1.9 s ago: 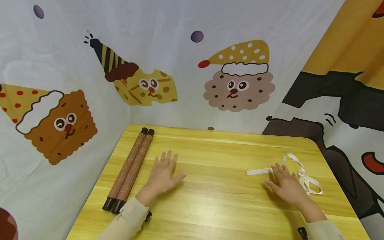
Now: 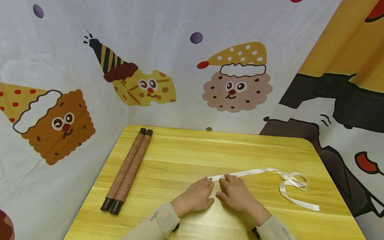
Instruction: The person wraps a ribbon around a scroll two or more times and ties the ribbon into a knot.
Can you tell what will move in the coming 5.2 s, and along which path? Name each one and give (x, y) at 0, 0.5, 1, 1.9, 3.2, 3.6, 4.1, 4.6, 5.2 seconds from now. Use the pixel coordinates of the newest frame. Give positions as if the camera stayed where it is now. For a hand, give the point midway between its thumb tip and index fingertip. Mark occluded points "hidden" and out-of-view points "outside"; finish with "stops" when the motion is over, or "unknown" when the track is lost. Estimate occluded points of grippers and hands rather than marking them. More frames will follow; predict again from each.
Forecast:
white satin ribbon: (277, 171) (272, 172) (264, 175) (250, 172) (242, 175) (241, 175) (241, 175) (240, 177) (239, 177)
left hand: (215, 193) (208, 190) (194, 184) (182, 180) (163, 175) (161, 175) (164, 172) (160, 165) (154, 167)
right hand: (220, 187) (229, 186) (242, 184) (264, 180) (284, 184) (285, 183) (286, 183) (288, 184) (290, 185)

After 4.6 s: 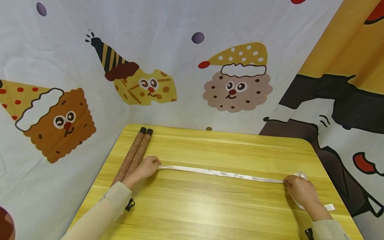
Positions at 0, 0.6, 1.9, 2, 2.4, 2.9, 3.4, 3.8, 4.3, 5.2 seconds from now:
brown rolled scroll: (129, 168) (129, 168) (130, 168) (130, 168) (130, 169) (130, 168) (132, 165) (138, 161) (160, 167) (190, 175)
left hand: (160, 164) (154, 166) (137, 158) (136, 158) (132, 165) (133, 173) (136, 171) (142, 165) (162, 168) (193, 177)
right hand: (287, 184) (289, 185) (281, 182) (279, 184) (277, 186) (276, 186) (274, 186) (272, 185) (267, 185) (259, 185)

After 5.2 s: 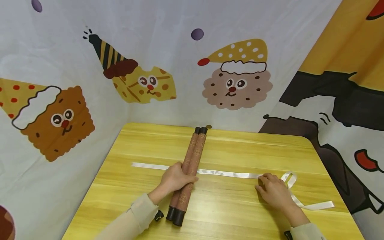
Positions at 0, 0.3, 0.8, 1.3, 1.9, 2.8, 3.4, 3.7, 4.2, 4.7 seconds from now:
brown rolled scroll: (190, 173) (197, 177) (204, 180) (206, 181) (210, 181) stops
white satin ribbon: (234, 175) (234, 176) (234, 176) (234, 177) (234, 177) (235, 177) (234, 174) (230, 175) (225, 174) (223, 174)
left hand: (193, 175) (200, 179) (208, 184) (211, 184) (214, 182) (200, 172) (194, 174) (187, 175) (175, 172) (168, 171)
right hand: (259, 183) (257, 183) (256, 183) (256, 183) (256, 183) (256, 183) (257, 183) (259, 182) (261, 181) (274, 178)

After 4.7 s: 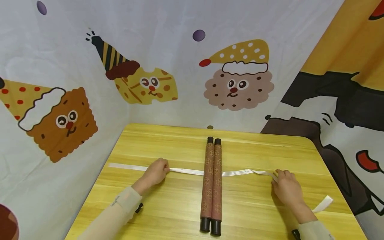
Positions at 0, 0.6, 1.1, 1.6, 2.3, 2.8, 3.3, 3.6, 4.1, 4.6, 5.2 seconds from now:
left hand: (169, 171) (163, 170) (162, 169) (161, 169) (162, 167) (182, 170) unknown
right hand: (275, 179) (280, 177) (284, 177) (287, 183) (285, 181) (257, 182) (252, 182) (252, 183) (253, 183) (253, 178) (250, 170)

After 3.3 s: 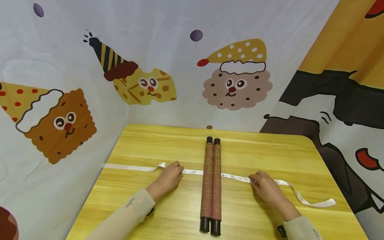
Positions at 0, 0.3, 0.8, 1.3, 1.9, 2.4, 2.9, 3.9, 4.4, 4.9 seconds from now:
white satin ribbon: (224, 175) (224, 175) (224, 175) (224, 175) (225, 175) (225, 173) (220, 160) (217, 162) (216, 165) (217, 168)
right hand: (252, 182) (252, 182) (253, 182) (253, 177) (249, 170) (240, 164) (224, 161) (221, 159) (219, 166) (226, 171)

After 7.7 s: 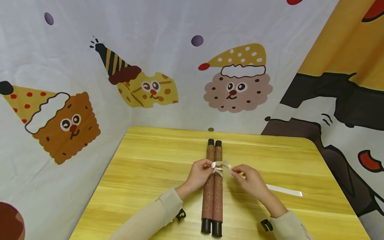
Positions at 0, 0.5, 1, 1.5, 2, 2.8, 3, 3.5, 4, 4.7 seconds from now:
left hand: (216, 168) (217, 170) (221, 172) (215, 163) (207, 146) (207, 148) (211, 155) (219, 170) stops
right hand: (234, 172) (217, 172) (218, 174) stops

